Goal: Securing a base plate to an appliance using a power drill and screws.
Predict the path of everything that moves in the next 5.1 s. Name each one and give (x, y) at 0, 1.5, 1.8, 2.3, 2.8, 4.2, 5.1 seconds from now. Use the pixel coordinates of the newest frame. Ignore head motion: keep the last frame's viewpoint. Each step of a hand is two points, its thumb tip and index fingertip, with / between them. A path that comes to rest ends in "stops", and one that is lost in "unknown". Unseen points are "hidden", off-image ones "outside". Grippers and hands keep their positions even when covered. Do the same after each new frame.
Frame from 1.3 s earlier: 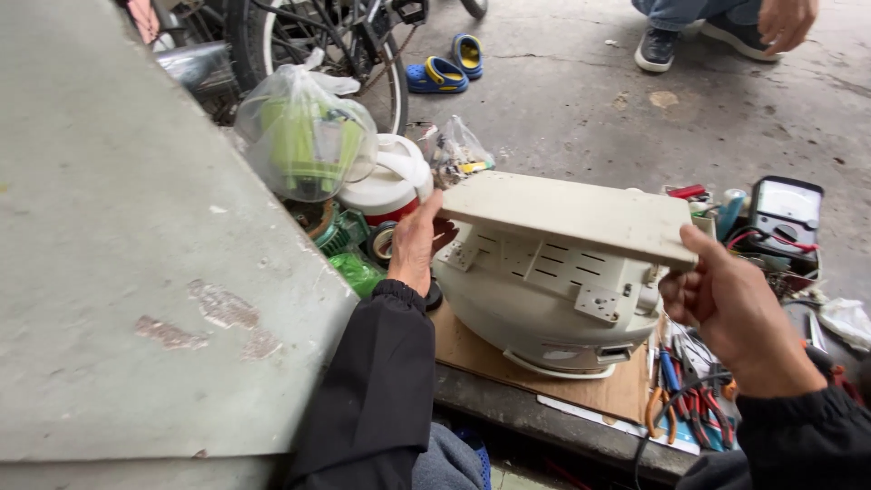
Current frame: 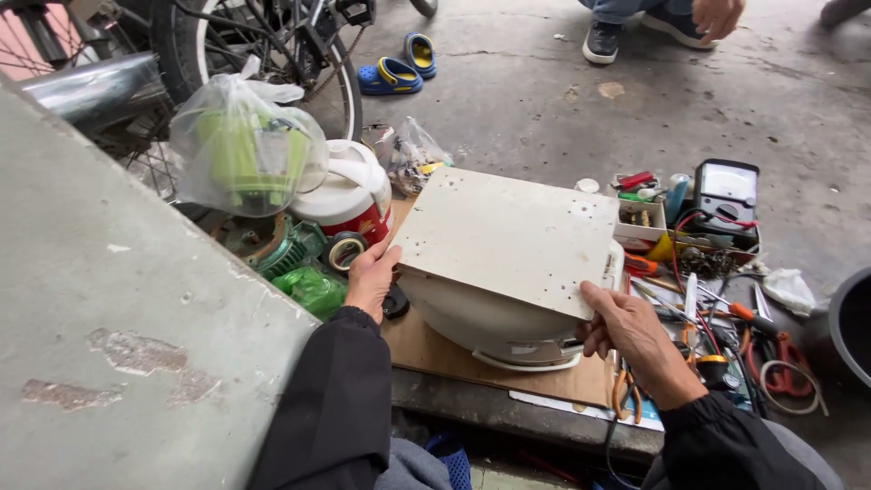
white rectangular base plate: (506, 238) (481, 220) (509, 208) (700, 150) (580, 216) (508, 234) (509, 230)
left hand: (398, 247)/(389, 238) (342, 227)/(351, 229) (365, 215)/(370, 216) (407, 247)/(400, 241) (535, 185)/(520, 151) (459, 268)/(458, 268) (369, 264)/(381, 260)
right hand: (587, 286)/(583, 317) (541, 306)/(553, 318) (577, 286)/(573, 301) (768, 243)/(762, 241) (713, 253)/(691, 247) (668, 235)/(650, 233) (632, 235)/(619, 233)

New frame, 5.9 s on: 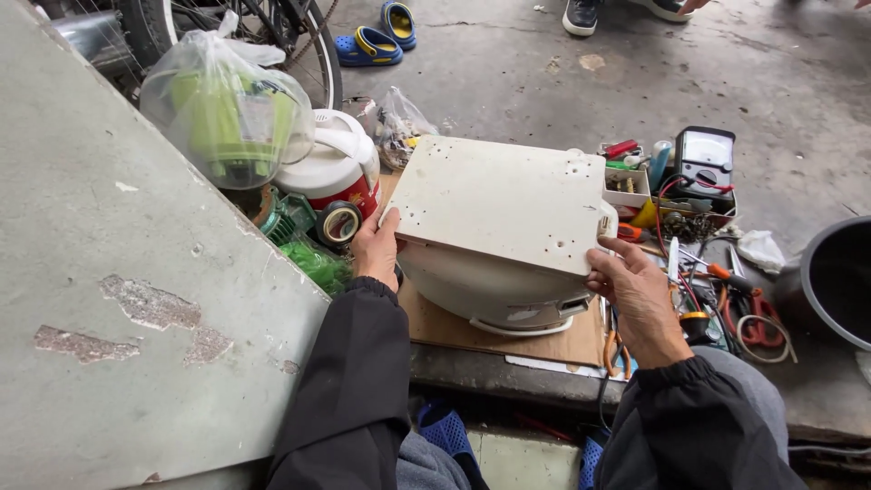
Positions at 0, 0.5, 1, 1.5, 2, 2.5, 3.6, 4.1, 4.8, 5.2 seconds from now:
white rectangular base plate: (498, 200) (498, 204) (471, 201) (473, 205) (482, 203) (491, 191) (482, 195) (476, 188) (478, 195) (477, 184)
dark screw: hidden hidden hidden hidden hidden hidden (555, 222) (553, 215) (559, 222) (566, 199)
left hand: (395, 205)/(383, 203) (395, 231)/(380, 232) (380, 235)/(363, 236) (382, 235)/(382, 240) (390, 215)/(395, 226) (396, 213)/(389, 218) (392, 209)/(374, 207) (492, 226)/(491, 245) (498, 234)/(499, 250) (501, 208)/(500, 224)
right hand: (590, 252)/(601, 237) (599, 236)/(603, 226) (724, 209)/(723, 203) (630, 234)/(622, 235) (595, 241)/(601, 242) (652, 193)/(646, 188) (562, 222)/(558, 219) (557, 213)/(556, 206) (560, 210)/(561, 213) (564, 183)/(572, 190)

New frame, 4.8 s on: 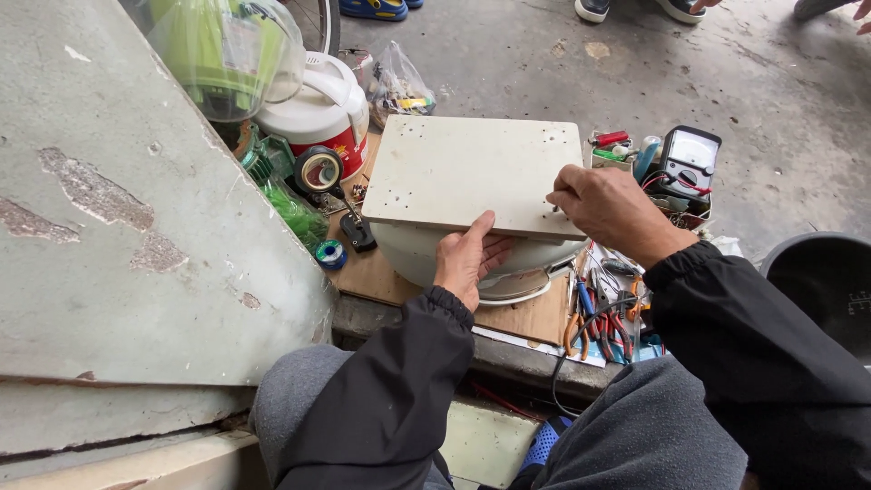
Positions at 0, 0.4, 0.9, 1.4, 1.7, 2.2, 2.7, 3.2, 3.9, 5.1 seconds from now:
white rectangular base plate: (476, 173) (477, 160) (478, 160) (477, 160) (477, 162) (479, 162) (482, 162) (483, 169) (490, 179) (495, 178)
dark screw: (555, 207) (566, 184) (567, 184) (566, 185) (566, 186) (570, 187) (568, 187) (571, 205) stops
left hand: (491, 214)/(489, 232) (499, 186)/(495, 205) (500, 189)/(495, 205) (499, 190)/(495, 207) (499, 190)/(495, 207) (500, 190)/(497, 208) (501, 192)/(496, 209) (499, 206)/(493, 227) (490, 223)/(482, 245) (376, 199)/(377, 199)
right hand: (557, 197)/(558, 200) (565, 169)/(572, 178) (567, 170)/(571, 177) (565, 171)/(568, 177) (565, 171)/(569, 176) (565, 170)/(568, 176) (565, 170)/(567, 176) (593, 151)/(581, 172) (613, 213)/(594, 223) (598, 223)/(599, 206)

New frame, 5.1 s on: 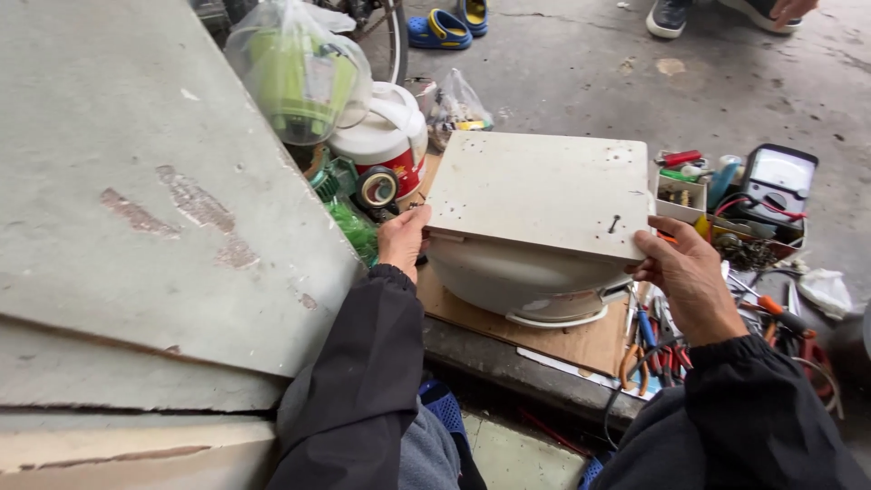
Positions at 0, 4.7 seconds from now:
white rectangular base plate: (539, 191) (521, 178)
left hand: (426, 209)/(427, 210) (549, 226)/(549, 238)
right hand: (644, 236)/(648, 219) (795, 190)/(773, 131)

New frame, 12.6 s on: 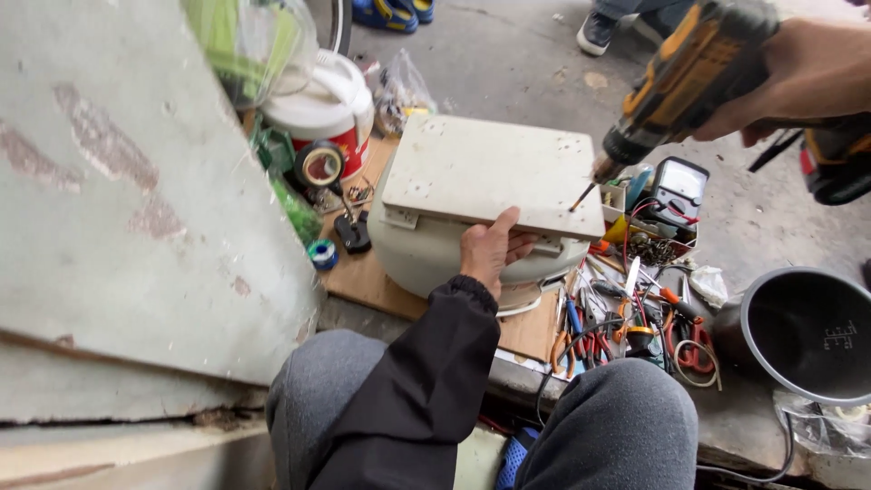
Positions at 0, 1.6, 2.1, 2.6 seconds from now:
white rectangular base plate: (494, 173) (507, 173) (536, 194) (520, 190)
left hand: (515, 213)/(520, 225) (515, 218)/(510, 238) (479, 234)/(488, 255) (406, 202)/(392, 209)

